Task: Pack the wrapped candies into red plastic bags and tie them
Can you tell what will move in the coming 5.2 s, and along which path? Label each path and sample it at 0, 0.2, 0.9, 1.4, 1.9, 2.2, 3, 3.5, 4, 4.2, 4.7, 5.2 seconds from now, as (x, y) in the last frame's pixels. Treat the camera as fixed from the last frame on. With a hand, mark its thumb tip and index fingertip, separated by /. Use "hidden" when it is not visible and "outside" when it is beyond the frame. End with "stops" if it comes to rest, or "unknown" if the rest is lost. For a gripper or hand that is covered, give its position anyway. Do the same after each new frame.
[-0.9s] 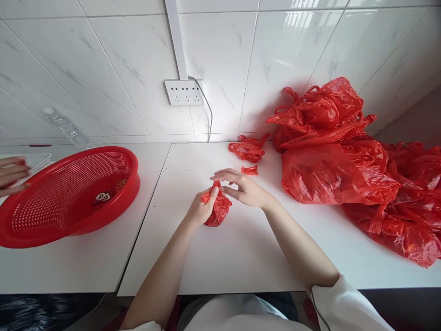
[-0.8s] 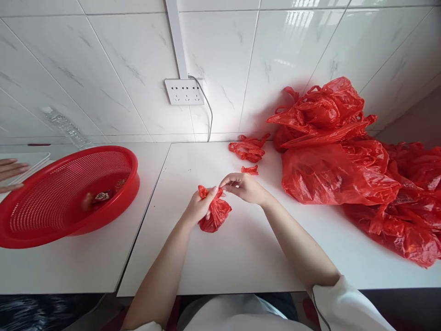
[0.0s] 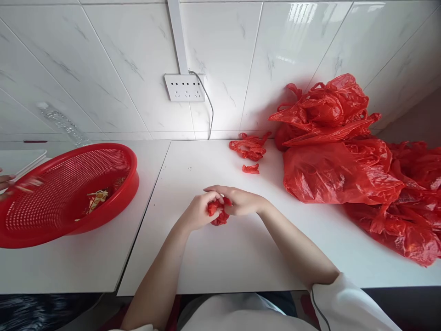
small filled red plastic bag: (219, 211) (214, 199) (218, 188) (224, 197) (250, 211) (430, 136) hidden hidden hidden hidden hidden hidden
empty red plastic bag: (246, 148) (246, 148) (246, 148) (246, 148) (246, 148) (246, 148) (246, 146) (228, 153) (214, 183) (217, 179) (223, 204) (222, 209)
left hand: (218, 210)/(223, 207) (207, 196)/(212, 192) (207, 190)/(205, 192) (216, 197)/(214, 197) (211, 191)/(207, 193) (213, 195)/(209, 197) (211, 198)/(210, 202) (210, 189)/(207, 188) (202, 184)/(202, 181) (188, 177)/(194, 175) (222, 209)/(226, 216) (196, 221)/(191, 232)
right hand: (227, 208)/(205, 194) (221, 199)/(206, 187) (239, 178)/(242, 185) (226, 203)/(222, 181) (254, 222)/(245, 201) (409, 146)/outside (243, 167)/(242, 167) (239, 157)/(235, 159) (240, 165)/(239, 160) (259, 153)/(261, 144) (232, 210)/(218, 183) (254, 214)/(259, 216)

